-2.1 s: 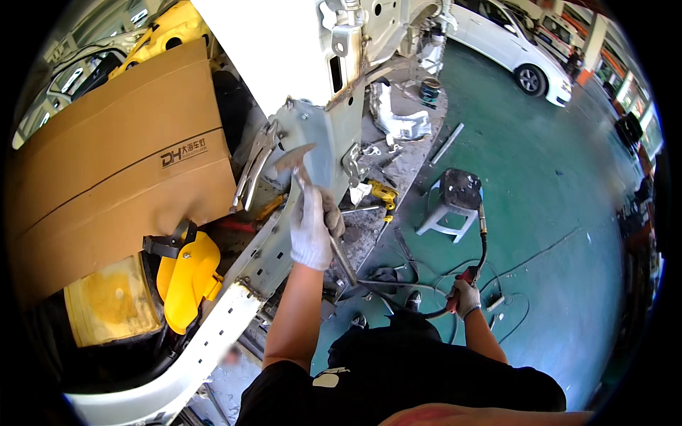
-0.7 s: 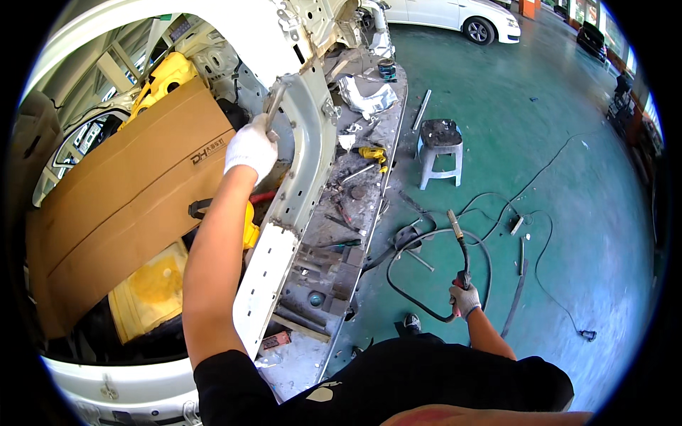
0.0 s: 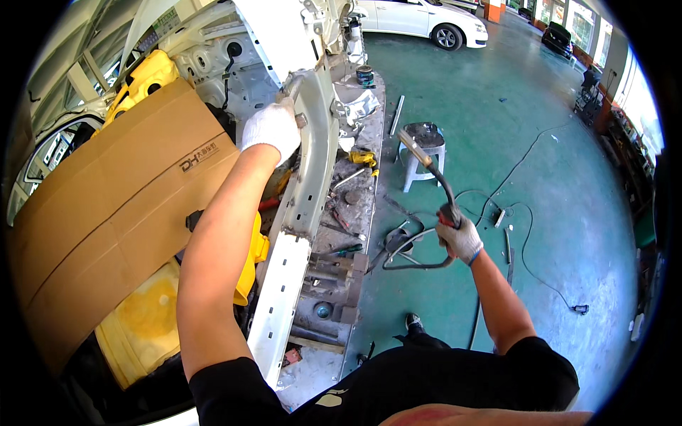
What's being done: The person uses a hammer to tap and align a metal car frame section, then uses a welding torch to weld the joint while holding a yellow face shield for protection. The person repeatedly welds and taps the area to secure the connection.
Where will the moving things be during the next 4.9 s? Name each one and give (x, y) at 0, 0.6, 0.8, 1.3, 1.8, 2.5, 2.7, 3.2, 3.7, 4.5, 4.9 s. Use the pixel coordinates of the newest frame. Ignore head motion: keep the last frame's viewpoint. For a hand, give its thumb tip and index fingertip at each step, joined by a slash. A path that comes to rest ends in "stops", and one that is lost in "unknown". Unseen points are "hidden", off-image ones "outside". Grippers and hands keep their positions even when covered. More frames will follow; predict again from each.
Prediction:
metal body hammer: (285, 100) (286, 97) (287, 94) (289, 87) (292, 89) (295, 92) (292, 100) (294, 90) (288, 90) (294, 86) (298, 86)
welding torch with hose: (449, 202) (357, 90) (348, 91) (338, 96) (340, 96) (466, 251) (451, 230) (358, 102) (344, 98) (341, 94) (473, 232)
left hand: (291, 119)/(284, 112) (304, 116)/(297, 112) (305, 116)/(298, 113) (310, 105)/(302, 101) (305, 102)/(302, 100) (302, 111)/(297, 104) (305, 109)/(293, 104) (300, 112)/(296, 90) (308, 113)/(297, 101) (305, 108)/(304, 102) (303, 109)/(299, 96)
right hand: (437, 228)/(439, 225) (371, 116)/(379, 121) (365, 117)/(372, 118) (353, 122)/(360, 120) (345, 117)/(354, 113) (447, 261)/(449, 261) (443, 242)/(443, 247) (357, 128)/(369, 138) (345, 120)/(361, 126) (345, 114)/(359, 115) (456, 241)/(456, 240)

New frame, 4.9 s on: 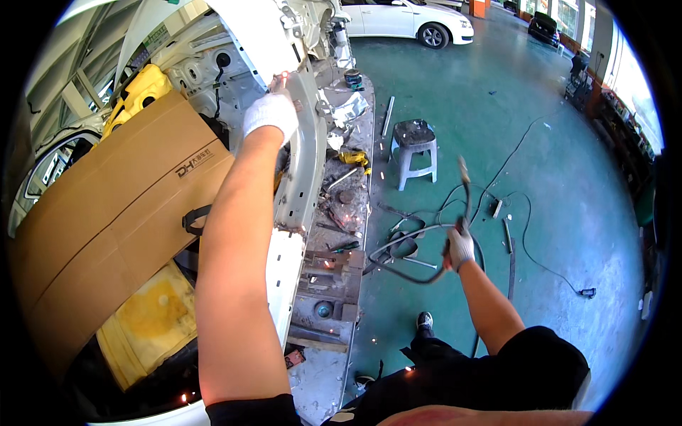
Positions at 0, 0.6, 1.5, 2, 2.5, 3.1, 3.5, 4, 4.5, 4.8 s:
metal body hammer: (278, 87) (389, 263) (309, 112) (306, 106) (304, 108) (304, 110) (310, 112) (306, 117) (298, 114) (300, 114)
welding torch with hose: (465, 218) (480, 246) (496, 197) (490, 179) (486, 168) (486, 170) (485, 171) stops
left hand: (284, 108)/(280, 97) (396, 264)/(386, 259) (291, 104)/(307, 106) (292, 100)/(305, 101) (293, 102)/(306, 106) (300, 102)/(309, 108) (304, 102)/(311, 108) (301, 107)/(309, 112) (292, 106)/(296, 112) (299, 103)/(299, 112)
right hand: (448, 229)/(448, 228) (471, 263)/(473, 264) (489, 216)/(491, 219) (483, 192)/(486, 195) (479, 180)/(481, 184) (479, 183)/(481, 186) stops

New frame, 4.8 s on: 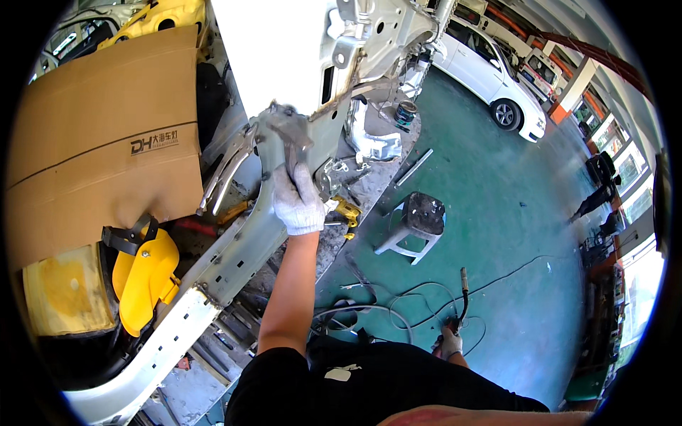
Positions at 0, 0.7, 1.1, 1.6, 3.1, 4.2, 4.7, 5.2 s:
metal body hammer: (295, 174) (209, 243) hidden hidden hidden hidden hidden hidden
welding torch with hose: (459, 319) (455, 314) (423, 289) (359, 298) (330, 377) outside (265, 383) (324, 339)
gray plastic stool: (421, 220) (421, 220) (421, 220) (421, 220) (425, 282) (355, 368) (345, 368) (345, 368)
left hand: (300, 160)/(298, 166) (216, 249)/(203, 245) (317, 264)/(314, 262) (365, 295)/(363, 303) (325, 362)/(332, 373) (243, 416)/outside (275, 374)/(276, 387) (259, 348)/(246, 325)
right hand: (445, 327)/(445, 330) (440, 323)/(440, 327) (410, 300)/(410, 301) (379, 304)/(377, 295) (420, 292)/(419, 289) (352, 373)/(355, 369) (344, 405)/(353, 396) (315, 365)/(316, 347)

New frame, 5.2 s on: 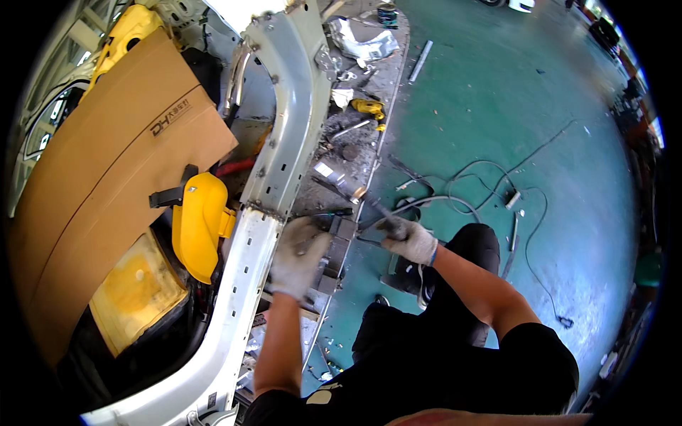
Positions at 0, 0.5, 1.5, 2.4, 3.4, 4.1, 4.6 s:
welding torch with hose: (384, 215) (414, 182) (466, 207) (387, 108) (363, 77) (359, 81) hidden
yellow welding face shield: (201, 225) (201, 225) (201, 225) (195, 220) (112, 187) (126, 161) (194, 68)
left hand: (321, 239)/(304, 227) (257, 286)/(233, 283) (270, 288)/(247, 285) (211, 280)/(215, 284) (194, 318)/(204, 290) (203, 294)/(206, 269) (228, 185)/(228, 166)
right hand: (384, 246)/(380, 229) (401, 197)/(400, 194) (446, 231)/(445, 228) (370, 134)/(377, 136) (354, 101)/(367, 105) (349, 105)/(361, 110) (360, 100)/(365, 104)

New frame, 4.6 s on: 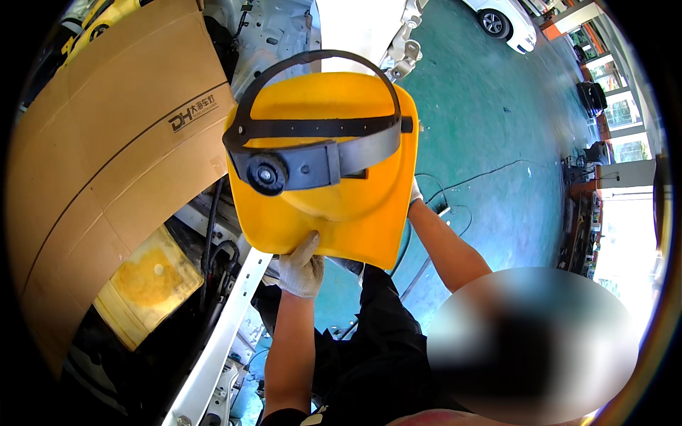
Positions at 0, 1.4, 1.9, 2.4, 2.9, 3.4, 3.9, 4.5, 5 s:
yellow welding face shield: (322, 170) (246, 223) (277, 195) (305, 170) (240, 222) (278, 190) (279, 182) (291, 184) (263, 202)
left hand: (312, 236)/(302, 216) (270, 281)/(263, 260) (282, 261)/(278, 243) (299, 245)/(290, 220) (267, 279)/(260, 258) (293, 258)/(282, 235) (293, 254)/(283, 229) (296, 255)/(287, 233) (282, 268)/(273, 246)
right hand: (380, 168)/(378, 163) (375, 174)/(376, 173) (374, 174)/(377, 171) (375, 175)/(377, 172) (375, 176)/(377, 176) (373, 175)/(374, 175) (370, 177)/(370, 173) (366, 175)/(367, 172) (368, 178)/(371, 177)

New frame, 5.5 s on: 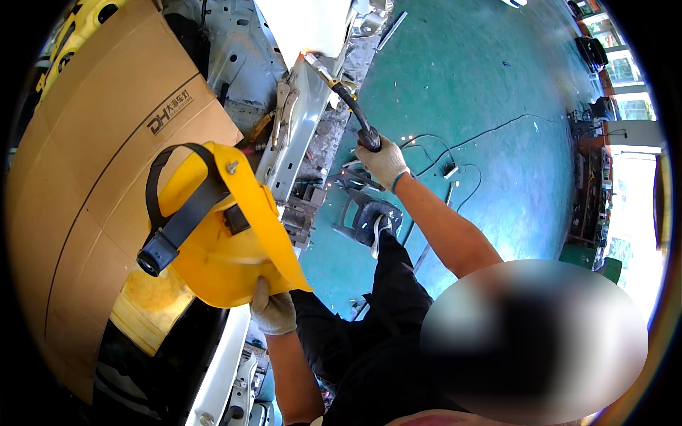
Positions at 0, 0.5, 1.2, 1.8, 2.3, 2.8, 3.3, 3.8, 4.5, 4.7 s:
yellow welding face shield: (226, 227) (315, 124) (214, 222) (310, 122) (205, 213) (224, 187) (298, 132) (213, 200) (309, 118) (263, 154)
left hand: (260, 279)/(257, 259) (298, 216)/(288, 193) (249, 274)/(250, 253) (297, 214)/(284, 189) (241, 264)/(241, 246) (256, 253)/(249, 231) (296, 217)/(284, 194) (250, 258)/(246, 237) (300, 207)/(288, 183) (278, 233)/(268, 208)
right hand: (358, 148)/(361, 148) (359, 149)/(358, 143) (352, 151)/(354, 152) (357, 141)/(348, 139) (353, 154)/(356, 152) (352, 154)/(355, 152) (349, 150)/(349, 143) (349, 153)/(352, 152) stops

